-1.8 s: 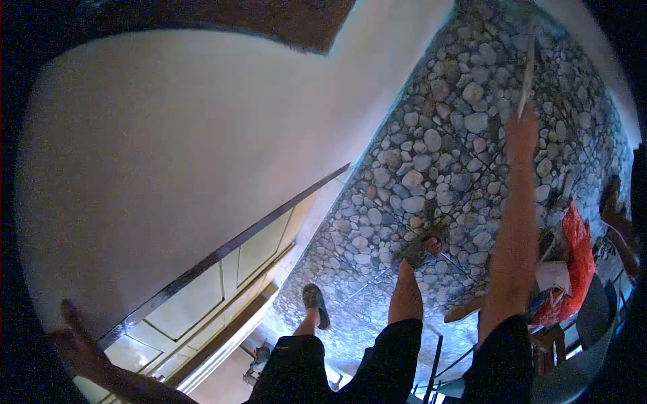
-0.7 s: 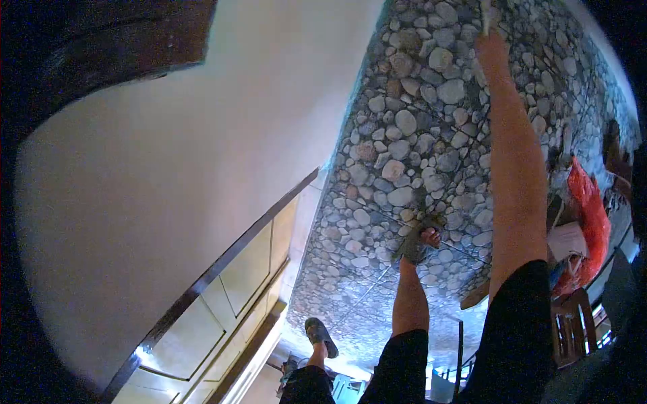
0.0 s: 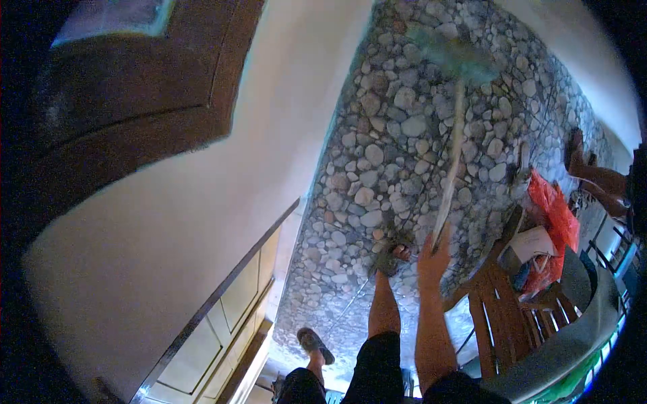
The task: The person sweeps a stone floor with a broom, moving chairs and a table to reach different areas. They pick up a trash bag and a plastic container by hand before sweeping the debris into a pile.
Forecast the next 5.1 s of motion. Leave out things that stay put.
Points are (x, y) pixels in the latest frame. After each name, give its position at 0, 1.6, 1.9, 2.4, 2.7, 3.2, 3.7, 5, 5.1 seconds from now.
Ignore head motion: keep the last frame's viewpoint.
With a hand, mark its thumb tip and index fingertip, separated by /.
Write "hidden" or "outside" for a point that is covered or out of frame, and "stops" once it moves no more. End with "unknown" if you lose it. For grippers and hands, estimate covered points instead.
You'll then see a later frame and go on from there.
teal broom with a pale handle: (458, 121) (394, 180) (445, 102) (383, 212) (422, 202) (436, 181) (387, 284) (413, 332) (426, 324)
right hand: (433, 232)/(447, 219) (393, 284)/(404, 271) (420, 196)/(432, 182) (379, 287)/(392, 275) (398, 287)/(411, 274) (420, 221)/(430, 211) (375, 343)/(385, 334) (391, 355)/(402, 348) (399, 341)/(410, 334)

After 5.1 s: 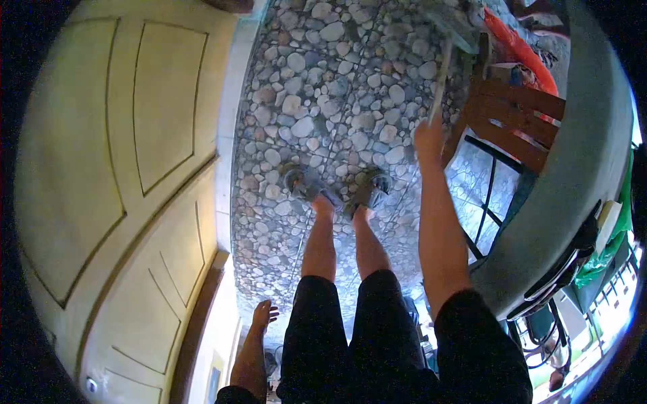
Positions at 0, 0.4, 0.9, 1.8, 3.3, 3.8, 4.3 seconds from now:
teal broom with a pale handle: (445, 66) (372, 165) (338, 44) (315, 93) (286, 273) (312, 284) (330, 215)
left hand: (269, 301)/(270, 300) (306, 315)/(311, 313) (311, 341)/(311, 340) (330, 349)/(331, 346) (336, 341)/(341, 338) (391, 332)/(394, 328) (392, 344)/(393, 340)
right hand: (418, 129)/(429, 112) (360, 239)/(372, 219) (336, 97)/(342, 90) (337, 143)/(341, 136) (325, 300)/(319, 290) (360, 314)/(370, 308) (345, 232)/(349, 231)

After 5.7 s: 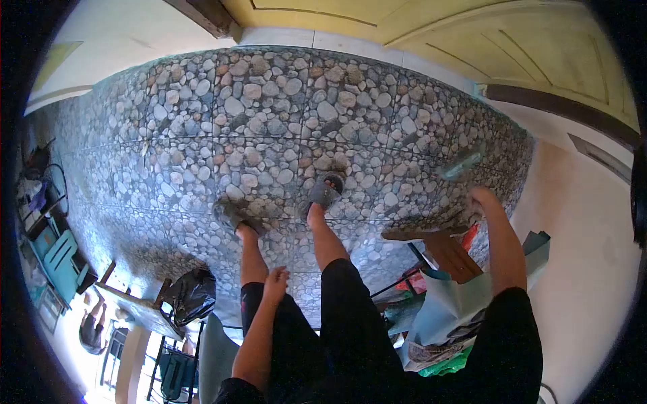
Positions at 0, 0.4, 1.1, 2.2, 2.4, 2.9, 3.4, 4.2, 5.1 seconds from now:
teal broom with a pale handle: (465, 174) (415, 119) (105, 210) (363, 199) (361, 182) (315, 181) (314, 190) (267, 226) (327, 231)
metal scraper with a pale handle: (144, 154) (144, 154) (144, 154) (144, 154) (144, 154) (146, 147) (139, 197) (141, 305) (155, 316)
left hand: (285, 273)/(285, 270) (278, 282)/(276, 280) (195, 277)/(205, 275) (179, 222)/(179, 219) (141, 171)/(141, 168) (143, 152)/(142, 146) (139, 196)/(135, 185) (142, 308)/(137, 302) (159, 313)/(155, 311)
right hand: (466, 194)/(466, 199) (401, 139)/(402, 141) (115, 230)/(117, 233) (368, 249)/(366, 250) (363, 236)/(365, 234) (308, 230)/(317, 224) (305, 229)/(313, 227) (275, 266)/(279, 266) (327, 263)/(327, 267)

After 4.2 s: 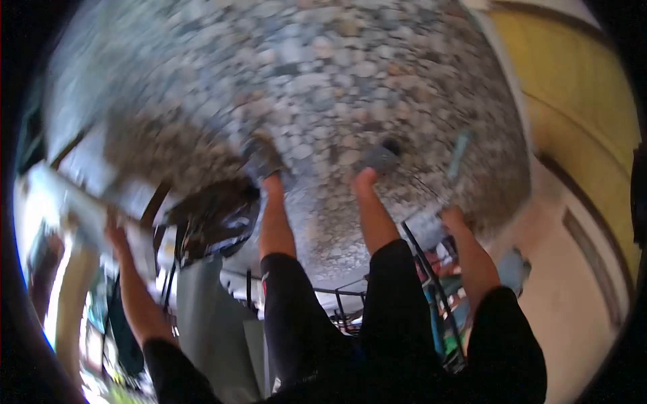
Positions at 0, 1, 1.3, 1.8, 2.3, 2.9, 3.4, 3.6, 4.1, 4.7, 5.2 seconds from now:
teal broom with a pale handle: (456, 172) (495, 199) (499, 173) (514, 55) outside (559, 98) (526, 164) (538, 142) (556, 135) (546, 161) (554, 121)
metal scraper with a pale handle: (111, 216) (134, 241) (131, 245) stops
left hand: (119, 225)/(113, 213) (159, 241)/(149, 236) (236, 249)/(231, 247) (239, 255)/(233, 249) (239, 265)/(237, 261) (303, 232)/(300, 231) (455, 194)/(448, 187) (451, 188)/(440, 183) (468, 175)/(459, 168) (432, 186)/(426, 188) (436, 181)/(427, 182)
right hand: (444, 212)/(444, 213) (480, 223)/(482, 226) (493, 186)/(492, 187) (496, 73)/(497, 73) outside (565, 157)/(565, 162) (512, 166)/(510, 167) (518, 141)/(517, 144) (546, 176)/(542, 172) (531, 163)/(529, 166) (541, 138)/(539, 139)

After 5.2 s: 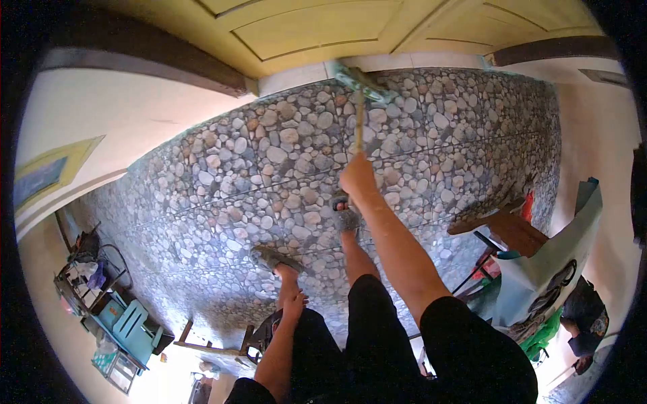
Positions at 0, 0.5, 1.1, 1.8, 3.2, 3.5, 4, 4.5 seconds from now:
teal broom with a pale handle: (360, 106) (226, 210) (212, 238) (146, 284) (180, 232) (142, 298) (151, 316) (288, 318)
left hand: (300, 294)/(304, 293) (276, 310)/(279, 307) (232, 335)/(236, 331) (273, 350)/(277, 347) (272, 351)/(275, 348) (280, 349)/(283, 345) (289, 357)/(293, 353) (282, 347)/(282, 347)
right hand: (350, 169)/(364, 157) (237, 265)/(240, 254) (246, 280)/(254, 272) (149, 285)/(148, 285) (201, 252)/(200, 247) (145, 298)/(146, 298) (156, 313)/(157, 312) (312, 344)/(318, 343)

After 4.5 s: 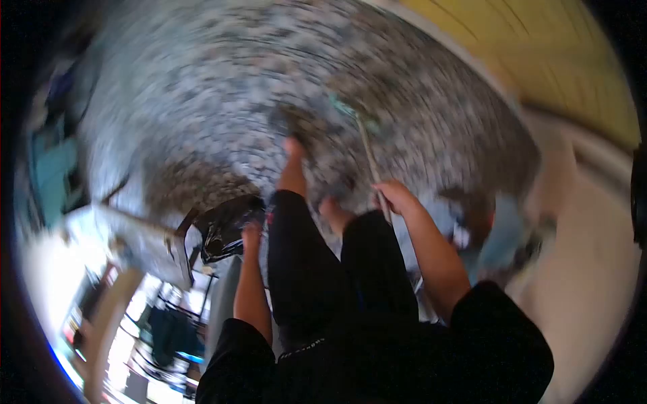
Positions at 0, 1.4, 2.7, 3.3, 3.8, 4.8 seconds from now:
teal broom with a pale handle: (365, 141) (382, 222) (374, 248) (378, 312) (402, 309) (408, 313)
left hand: (256, 227)/(255, 228) (253, 216)/(248, 210) (299, 230)/(296, 224) (302, 233)/(300, 225) (327, 268)/(328, 262) (315, 259)/(315, 253)
right hand: (375, 183)/(375, 189) (361, 262)/(364, 255) (337, 266)/(342, 262) (359, 327)/(358, 326) (384, 311)/(384, 311) (392, 312)/(393, 312)

